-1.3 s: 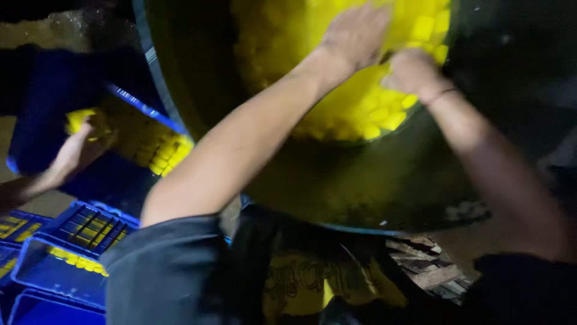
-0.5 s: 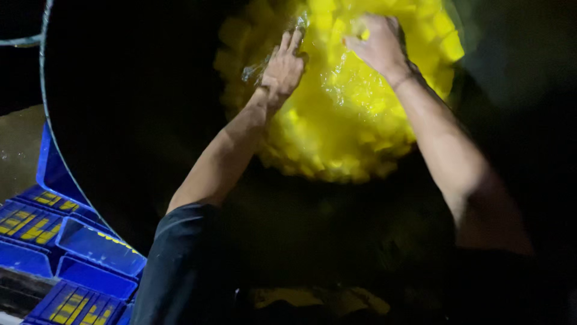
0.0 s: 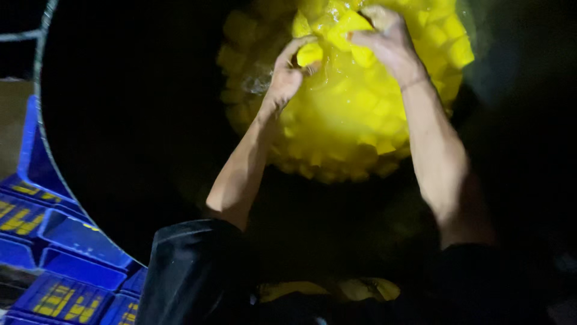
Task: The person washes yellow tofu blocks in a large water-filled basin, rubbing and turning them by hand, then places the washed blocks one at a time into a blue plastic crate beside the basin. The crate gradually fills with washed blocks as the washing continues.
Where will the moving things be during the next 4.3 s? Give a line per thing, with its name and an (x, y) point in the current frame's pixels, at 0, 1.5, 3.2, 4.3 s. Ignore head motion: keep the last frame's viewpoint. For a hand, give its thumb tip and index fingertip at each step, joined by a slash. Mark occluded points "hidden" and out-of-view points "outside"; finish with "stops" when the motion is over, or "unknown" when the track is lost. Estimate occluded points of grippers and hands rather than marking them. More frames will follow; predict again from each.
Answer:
stack of yellow tofu blocks: (309, 53) (125, 176) hidden hidden
left hand: (326, 56)/(331, 30) (66, 166)/(83, 145) (387, 122)/(386, 121) (331, 92)/(329, 84)
right hand: (341, 32)/(344, 8) (237, 241)/(219, 200) (380, 130)/(392, 105) (368, 28)/(390, 12)

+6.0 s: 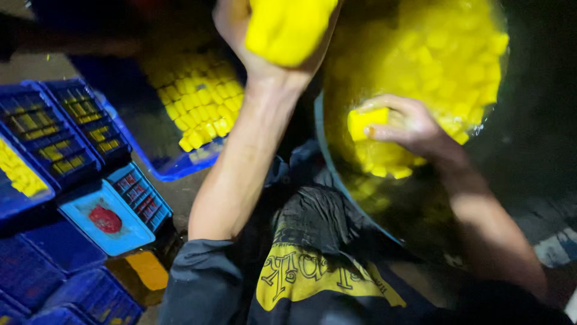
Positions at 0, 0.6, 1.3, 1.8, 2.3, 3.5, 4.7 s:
stack of yellow tofu blocks: (287, 27) (266, 117) (235, 121) hidden hidden hidden hidden
left hand: outside (223, 98)/(255, 79) (232, 95)/(231, 97) (506, 130)/(509, 126) (329, 132)/(331, 126) (403, 62)/(413, 52) unknown
right hand: (367, 133)/(360, 108) (238, 137)/(225, 111) (232, 99)/(240, 86) (454, 124)/(455, 109) (377, 145)/(374, 149) (409, 89)/(411, 77) (372, 122)/(368, 91)

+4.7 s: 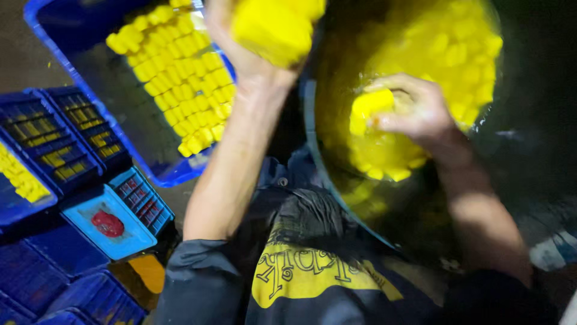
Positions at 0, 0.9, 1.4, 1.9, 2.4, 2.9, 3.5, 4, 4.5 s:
stack of yellow tofu blocks: hidden hidden hidden hidden hidden (371, 113) (404, 84) hidden hidden
right hand: (369, 123)/(365, 92) (178, 130)/(190, 108) (222, 161)/(215, 133) (378, 143)/(386, 125) (378, 128)/(379, 120) unknown

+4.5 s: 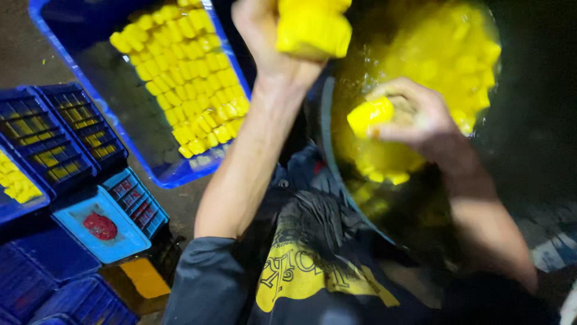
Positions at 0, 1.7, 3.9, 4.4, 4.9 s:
right hand: (370, 134)/(367, 98) (414, 147)/(419, 130) (411, 83)/(422, 76) (355, 105)/(358, 90) (385, 123)/(377, 100)

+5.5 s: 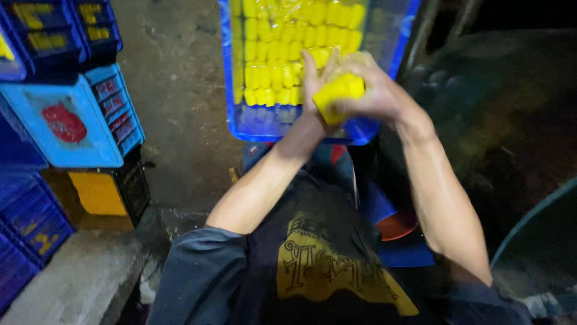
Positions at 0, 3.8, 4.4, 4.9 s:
stack of yellow tofu blocks: hidden (566, 99) (358, 117) (259, 43)
left hand: (303, 54)/(345, 47) (572, 28)/outside (340, 65)/(377, 61) (282, 76)/(268, 51)
right hand: (332, 109)/(328, 73) (483, 157)/(475, 140) (347, 144)/(358, 82) (237, 32)/(244, 35)

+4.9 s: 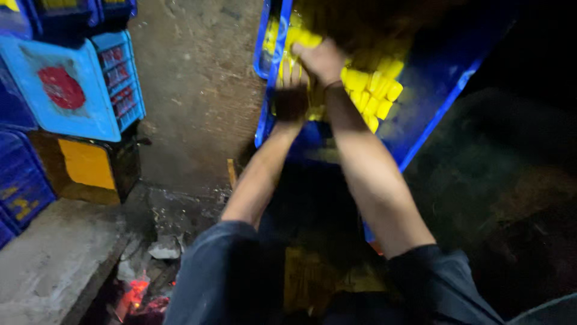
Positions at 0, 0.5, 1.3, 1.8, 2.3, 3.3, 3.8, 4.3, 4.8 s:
stack of yellow tofu blocks: hidden hidden hidden hidden (488, 161) (528, 154) (571, 146) (410, 149) (358, 66)
left hand: (316, 86)/(308, 58) (360, 73)/(351, 40) (376, 191)/(374, 188) (444, 167)/(450, 160) (492, 171)/(500, 158) unknown
right hand: (285, 36)/(289, 39) (420, 139)/(417, 111) (401, 203)/(402, 196) (480, 194)/(481, 183) unknown

